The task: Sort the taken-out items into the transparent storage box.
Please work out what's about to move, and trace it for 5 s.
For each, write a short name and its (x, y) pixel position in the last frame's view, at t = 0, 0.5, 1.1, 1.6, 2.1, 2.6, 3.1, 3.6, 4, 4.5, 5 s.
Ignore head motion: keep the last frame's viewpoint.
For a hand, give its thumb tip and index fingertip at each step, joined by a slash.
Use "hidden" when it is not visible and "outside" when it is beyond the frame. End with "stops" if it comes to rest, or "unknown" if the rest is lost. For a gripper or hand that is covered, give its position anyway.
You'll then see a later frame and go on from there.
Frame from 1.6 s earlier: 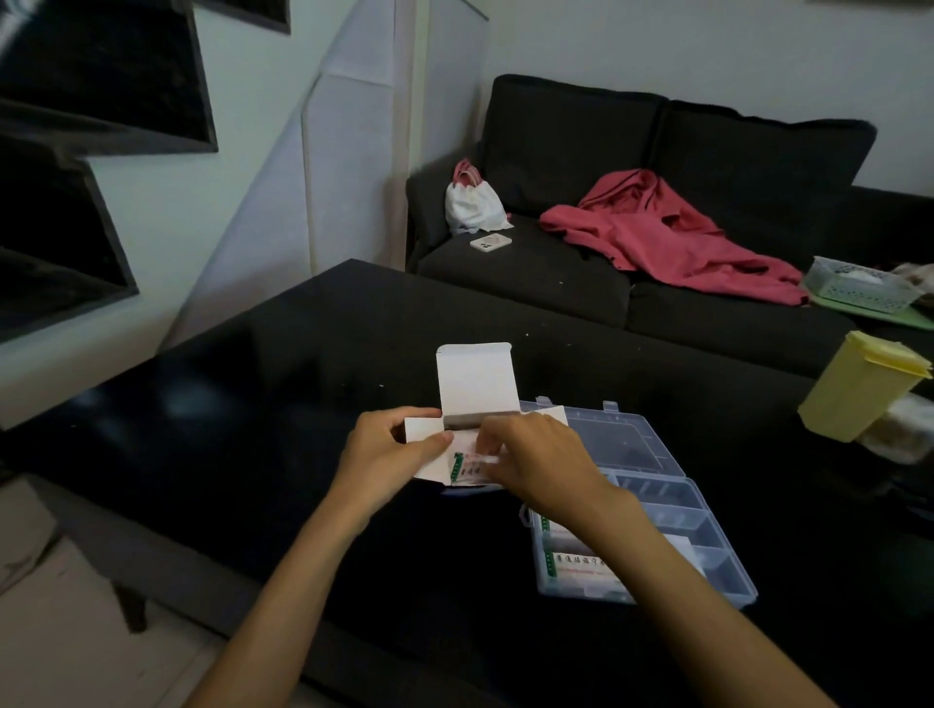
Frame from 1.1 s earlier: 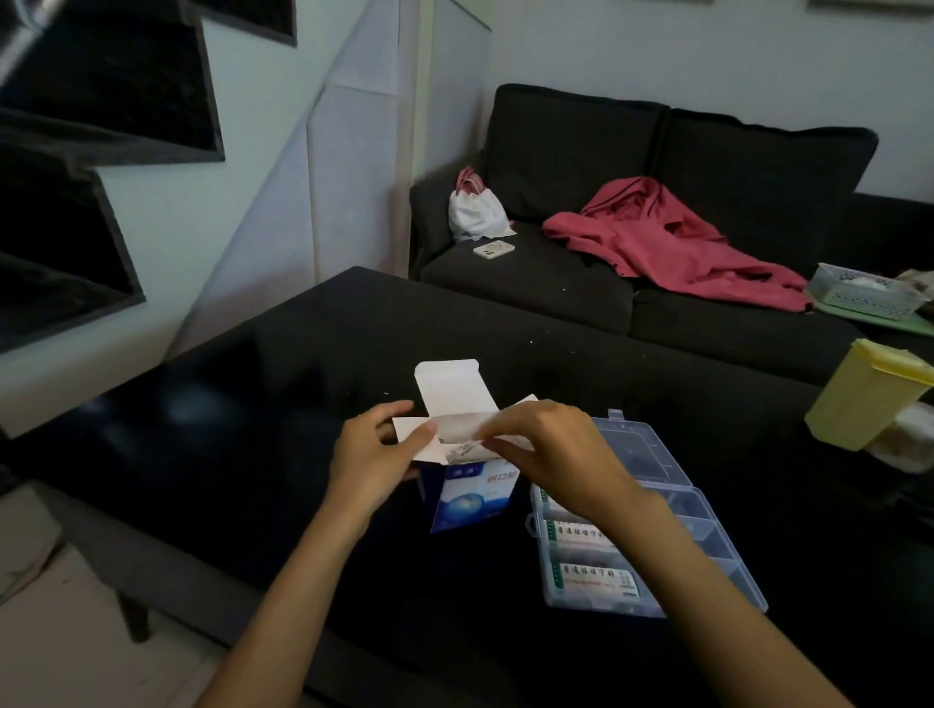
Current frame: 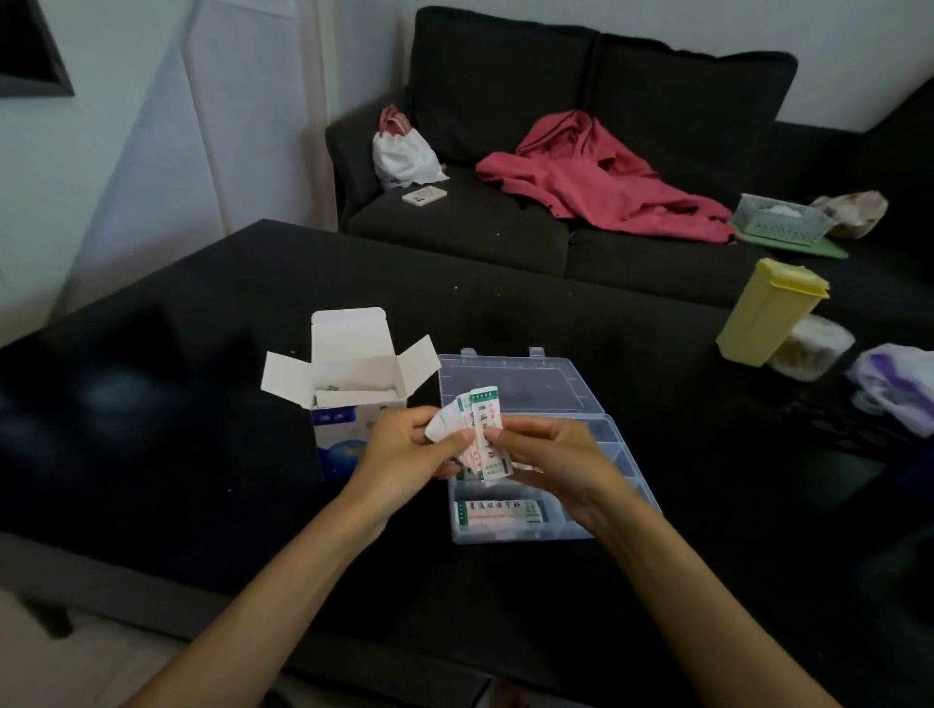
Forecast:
bunch of white-backed wrapped bandages: (473, 431) (473, 435) (465, 447) (430, 436) (432, 438) (452, 446) (468, 438) (477, 410) (470, 427) (484, 404) (489, 434)
few green-edged wrapped bandages: hidden hidden (504, 420) (504, 484) (497, 513) stops
left hand: (472, 429)/(475, 417) (472, 422)/(473, 415) (480, 426)/(477, 422) (440, 411)/(442, 408) (441, 412)/(441, 408) (463, 430)/(458, 431) (460, 429)/(464, 417) (453, 410)/(461, 411) (463, 404)/(473, 410) (480, 394)/(481, 382) (491, 435)/(478, 390)
right hand: (486, 434)/(480, 424) (493, 432)/(485, 416) (503, 424)/(496, 407) (521, 482)/(501, 466) (495, 499)/(488, 493) (489, 430)/(485, 430) (478, 444)/(476, 436) (500, 410)/(494, 402) (482, 429)/(479, 415) (503, 423)/(495, 397) (516, 457)/(509, 432)

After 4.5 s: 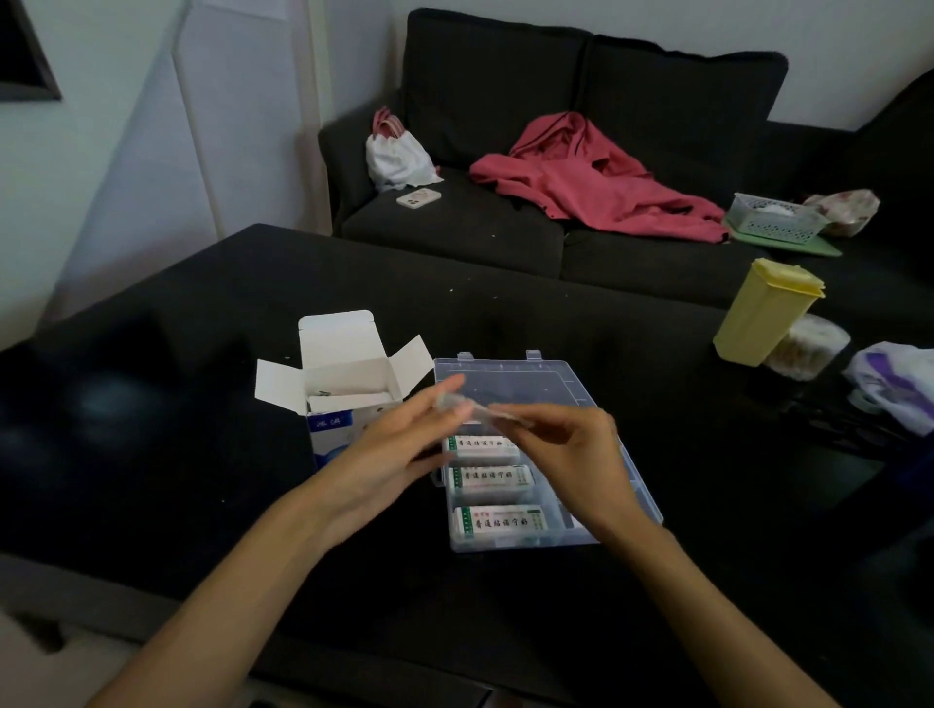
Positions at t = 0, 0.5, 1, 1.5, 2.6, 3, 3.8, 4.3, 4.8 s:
bunch of white-backed wrapped bandages: (479, 410) (483, 440) (489, 446) (481, 412) (485, 444) (485, 476) stops
left hand: (475, 400)/(475, 387) (486, 441)/(473, 395) (473, 432)/(478, 405) (481, 424)/(472, 412) (477, 445)/(483, 421) (471, 462)/(478, 448) (473, 465)/(483, 454) (466, 462)/(485, 450) (474, 452)/(484, 428)
right hand: (499, 429)/(491, 403) (512, 462)/(505, 438) (523, 412)/(508, 397) (496, 424)/(496, 406) (502, 424)/(499, 412) (504, 468)/(494, 455) (519, 464)/(532, 448) (503, 461)/(510, 448) (495, 450)/(504, 448)

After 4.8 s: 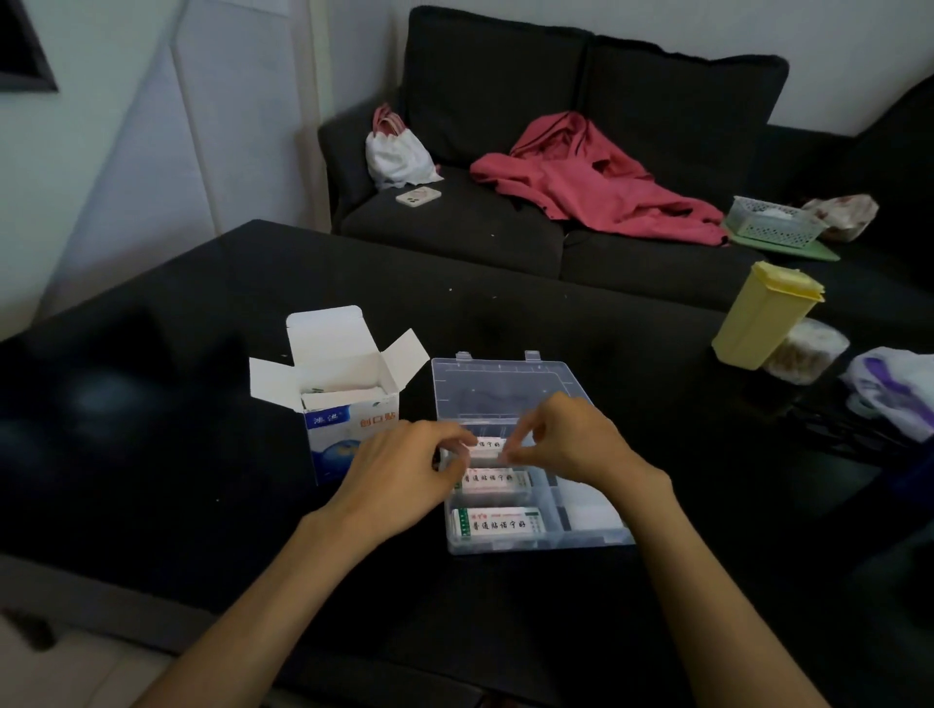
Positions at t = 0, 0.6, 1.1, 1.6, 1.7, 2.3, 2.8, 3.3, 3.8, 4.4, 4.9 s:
small bunch of green-edged wrapped bandages: hidden hidden hidden hidden hidden (340, 430) (387, 367) (453, 369) (479, 408) (477, 434) (479, 444)
left hand: (473, 454)/(483, 429) (277, 410)/(284, 389) (299, 392)/(301, 374) (319, 387)/(313, 387) (323, 391)/(316, 390) (316, 390)/(313, 390) (296, 372)/(273, 358) (387, 342)/(389, 337) (463, 400)/(464, 382) (455, 419)/(465, 404) (453, 426)/(467, 420)
right hand: (494, 451)/(502, 449) (374, 408)/(362, 385) (381, 414)/(374, 401) (380, 435)/(378, 421) (375, 438)/(380, 434) (371, 451)/(363, 423) (401, 383)/(391, 361) (466, 392)/(462, 368) (500, 408)/(487, 393) (495, 432)/(492, 424) (498, 424)/(495, 421)

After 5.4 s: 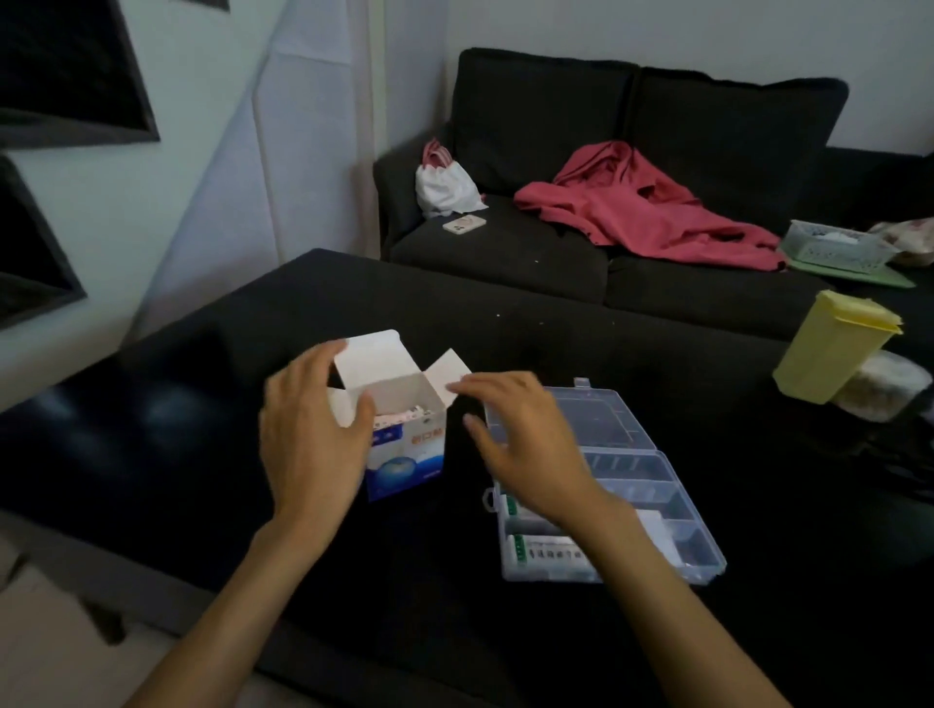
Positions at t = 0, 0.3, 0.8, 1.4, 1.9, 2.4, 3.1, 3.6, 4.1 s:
white and blue cardboard bandage box: (397, 423) (403, 417) (428, 423) (412, 412) (400, 423) (397, 412) stops
bunch of green and pink wrapped bandages: hidden (401, 438) (422, 451) (413, 438) (466, 377) (497, 411) (523, 428) (477, 425) (474, 422)
left hand: (365, 394)/(338, 343) (369, 425)/(369, 397) (404, 410)/(394, 404) (387, 399)/(380, 397) (353, 400)/(318, 370) (497, 401)/(509, 399) (512, 419)/(520, 404) (474, 417)/(482, 403) (473, 415)/(478, 399)
right hand: (463, 415)/(448, 372) (441, 446)/(426, 445) (436, 448)/(425, 421) (429, 446)/(431, 430) (476, 389)/(468, 376) (514, 423)/(504, 413) (524, 438)/(523, 437) (561, 420)/(551, 437) (551, 454)/(529, 450)

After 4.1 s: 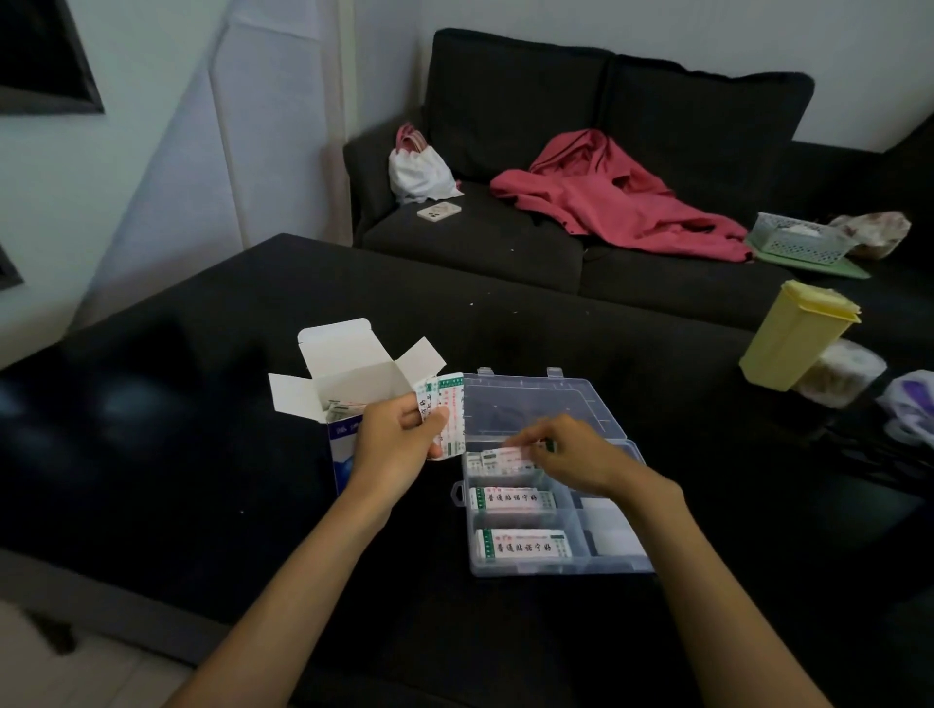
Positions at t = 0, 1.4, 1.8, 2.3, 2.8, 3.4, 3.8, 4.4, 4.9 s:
bunch of green and pink wrapped bandages: (444, 415) (464, 416) (479, 421) (472, 425) (486, 413) (475, 422) (497, 416) (512, 452) (506, 422)
left hand: (442, 407)/(447, 390) (468, 405)/(468, 406) (474, 412)/(478, 407) (479, 414)/(478, 415) (464, 408)/(477, 413) (468, 400)/(481, 412) (484, 392)/(499, 402) (505, 434)/(517, 427) (494, 439)/(504, 397)
right hand: (523, 445)/(501, 442) (491, 412)/(490, 407) (502, 425)/(497, 429) (491, 415)/(481, 426) (511, 407)/(504, 405) (488, 425)/(490, 416) (513, 422)/(496, 429) (524, 442)/(522, 429) (529, 421)/(521, 403)

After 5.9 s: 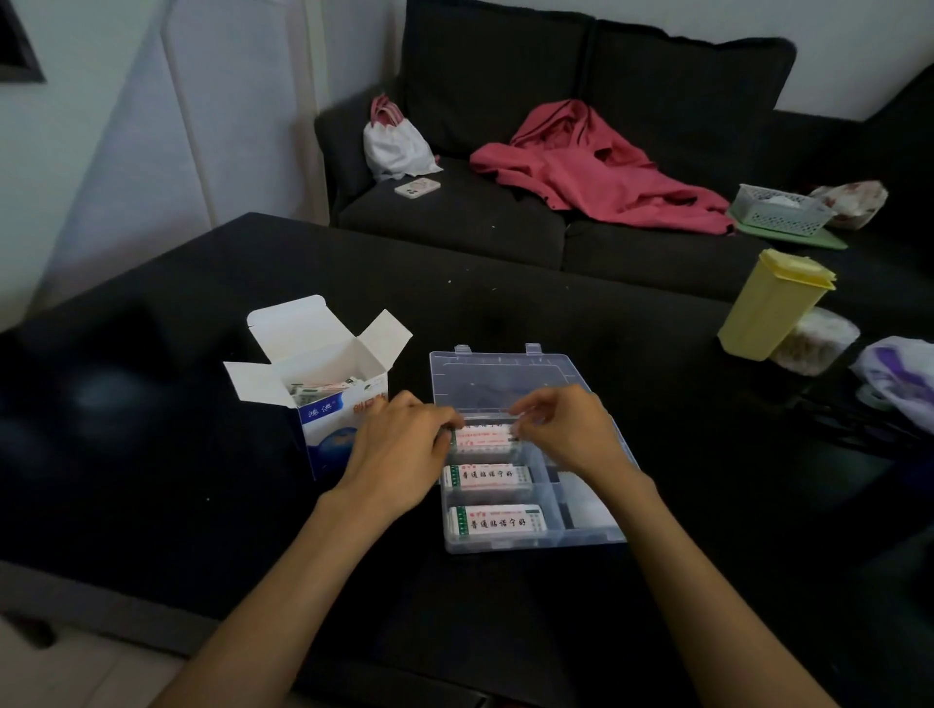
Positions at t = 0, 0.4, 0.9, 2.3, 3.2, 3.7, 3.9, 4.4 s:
white and blue cardboard bandage box: (327, 390) (327, 390) (327, 390) (374, 393) (355, 391) (351, 372) stops
bunch of green-edged wrapped bandages: hidden hidden hidden (365, 426) (405, 341) (422, 378) (436, 401) (463, 414)
left hand: (455, 422)/(470, 402) (456, 426)/(469, 404) (386, 380)/(395, 343) (341, 376)/(341, 371) (323, 389)/(315, 362) (359, 345)/(371, 337) (444, 396)/(459, 390) (468, 424)/(477, 418)
right hand: (510, 427)/(506, 414) (504, 428)/(501, 417) (467, 376)/(463, 365) (359, 433)/(345, 385) (410, 350)/(404, 324) (429, 386)/(417, 380) (446, 403)/(439, 395) (485, 399)/(482, 378)

